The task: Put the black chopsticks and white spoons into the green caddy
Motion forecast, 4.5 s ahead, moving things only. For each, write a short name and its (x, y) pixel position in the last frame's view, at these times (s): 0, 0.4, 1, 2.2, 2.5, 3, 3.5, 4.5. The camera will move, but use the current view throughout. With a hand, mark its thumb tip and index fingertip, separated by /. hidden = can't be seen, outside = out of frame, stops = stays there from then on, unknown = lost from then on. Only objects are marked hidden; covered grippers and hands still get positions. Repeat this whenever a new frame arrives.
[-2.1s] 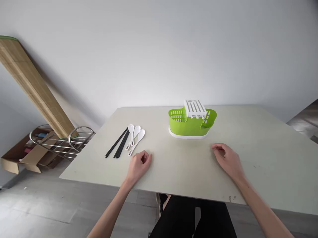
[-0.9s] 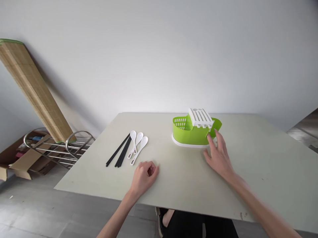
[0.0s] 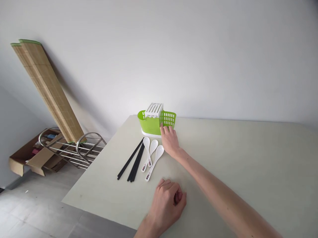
left hand: (181, 193)/(178, 202) (182, 191)/(178, 200) (197, 173)/(195, 178) (200, 153)/(198, 158) (201, 153)/(198, 158) (201, 152)/(198, 157) (199, 147)/(197, 148) (179, 139)/(173, 127)
right hand: (166, 136)/(160, 123) (175, 146)/(167, 129) (205, 157)/(199, 148) (206, 157)/(200, 149) (207, 157)/(201, 150) (208, 158)/(202, 150) (212, 156)/(205, 148) (214, 156)/(207, 148)

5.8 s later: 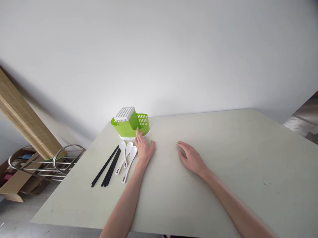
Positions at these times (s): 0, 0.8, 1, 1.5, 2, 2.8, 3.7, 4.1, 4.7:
pair of black chopsticks: (105, 165) (105, 165) (105, 165) (110, 158) (99, 162) (148, 160) (163, 158) (165, 160) (165, 169)
pair of black chopsticks: (110, 167) (110, 167) (110, 167) (112, 162) (101, 162) (149, 161) (166, 158) (170, 163) (170, 170)
pair of black chopsticks: (113, 168) (113, 168) (113, 168) (114, 162) (103, 163) (154, 165) (172, 167) (175, 168) (175, 174)
left hand: (150, 142)/(146, 133) (153, 145)/(150, 137) (144, 151)/(142, 144) (114, 166)/(105, 158) (92, 178)/(94, 173) (145, 174)/(146, 168) (161, 175)/(161, 165) (170, 176)/(165, 165) (166, 186)/(163, 188)

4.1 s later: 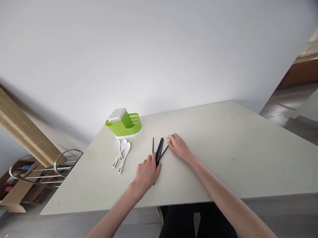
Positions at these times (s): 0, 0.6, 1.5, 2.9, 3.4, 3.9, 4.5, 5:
green utensil caddy: (124, 124) (124, 124) (124, 124) (124, 124) (124, 124) (124, 124) (124, 124) (130, 122)
bunch of white spoons: (122, 153) (122, 153) (122, 151) (188, 140) (200, 141) (202, 143) (201, 148) (201, 148)
pair of black chopsticks: (154, 152) (154, 159) stops
left hand: (158, 164)/(155, 156) (155, 172)/(152, 175) (131, 153)/(114, 150) (185, 145)/(180, 150) (198, 147)/(193, 149) (204, 150)/(196, 149) (145, 117)/(140, 110) (121, 114)/(118, 111)
right hand: (169, 141)/(167, 139) (167, 144)/(165, 142) (169, 143)/(165, 141) (207, 143)/(206, 136) (206, 149)/(203, 135) (207, 148)/(202, 136) (214, 145)/(214, 133) (215, 144)/(216, 134)

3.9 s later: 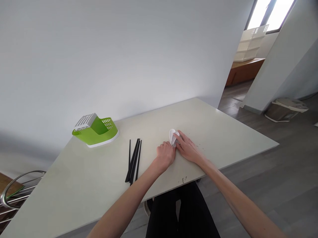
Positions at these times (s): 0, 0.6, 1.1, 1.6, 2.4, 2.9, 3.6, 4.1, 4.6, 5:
green utensil caddy: (95, 131) (95, 131) (102, 131) (135, 120) (144, 119) stops
pair of black chopsticks: (130, 161) (130, 161) (130, 161) (130, 161) (130, 161) (130, 161) (129, 163) (130, 163) (122, 162) (116, 160)
left hand: (174, 146)/(169, 147) (115, 123)/(110, 118) (89, 124)/(87, 121) (132, 111)/(128, 108) (123, 143)/(120, 149) (132, 159)/(125, 166) (131, 160)/(127, 164) (131, 160)/(127, 164) (123, 160)/(122, 163) (111, 168)/(110, 174)
right hand: (178, 144)/(173, 134) (182, 140)/(181, 130) (183, 139)/(184, 130) (185, 137)/(185, 130) (186, 137)/(186, 133) (186, 138)/(187, 135) stops

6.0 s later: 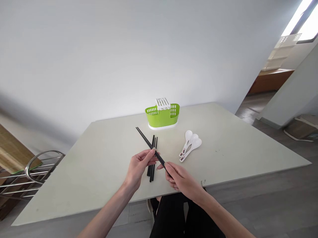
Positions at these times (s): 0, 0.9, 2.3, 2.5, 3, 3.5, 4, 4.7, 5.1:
pair of black chopsticks: (155, 151) (158, 150) (155, 94) (155, 94) (160, 100) stops
pair of black chopsticks: (151, 164) (151, 164) (151, 164) (151, 164) (151, 164) (151, 164) (149, 156) (131, 149) (126, 146)
left hand: (156, 149)/(159, 153) (157, 147)/(159, 151) (153, 104)/(151, 105) (152, 104)/(152, 104) (148, 112)/(148, 106) (151, 115)/(152, 108) (152, 144)/(150, 146) (128, 153)/(127, 159) (121, 150)/(120, 155)
right hand: (164, 161)/(158, 171) (173, 165)/(163, 170) (208, 141)/(204, 141) (207, 141)/(204, 142) (207, 142)/(204, 142) (208, 142)/(205, 142) stops

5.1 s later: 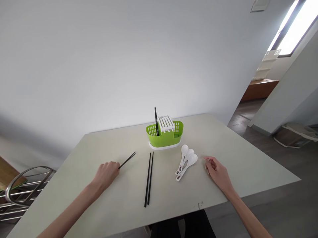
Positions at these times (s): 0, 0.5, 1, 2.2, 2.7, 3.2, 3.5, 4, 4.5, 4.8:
pair of black chopsticks: (123, 165) (137, 112) (153, 121) (156, 122) stops
pair of black chopsticks: (149, 179) (149, 179) (149, 179) (142, 166) (136, 173) (135, 167) (134, 150) (136, 155) (150, 163) (149, 167)
left hand: (117, 170)/(116, 176) (140, 113)/(137, 114) (155, 124)/(153, 125) (136, 173)/(137, 176) (133, 175)/(132, 181) (138, 163)/(136, 168) (136, 152)/(134, 153) (139, 155)/(137, 156) (152, 163)/(152, 164) (150, 166)/(151, 167)
right hand: (206, 161)/(204, 160) (206, 160)/(203, 159) (206, 159)/(203, 159) (206, 160)/(204, 160) (207, 161)/(204, 161) (207, 161)/(204, 160) (207, 161)/(204, 161) (209, 160)/(206, 160) (166, 178)/(159, 179) (165, 180)/(158, 181)

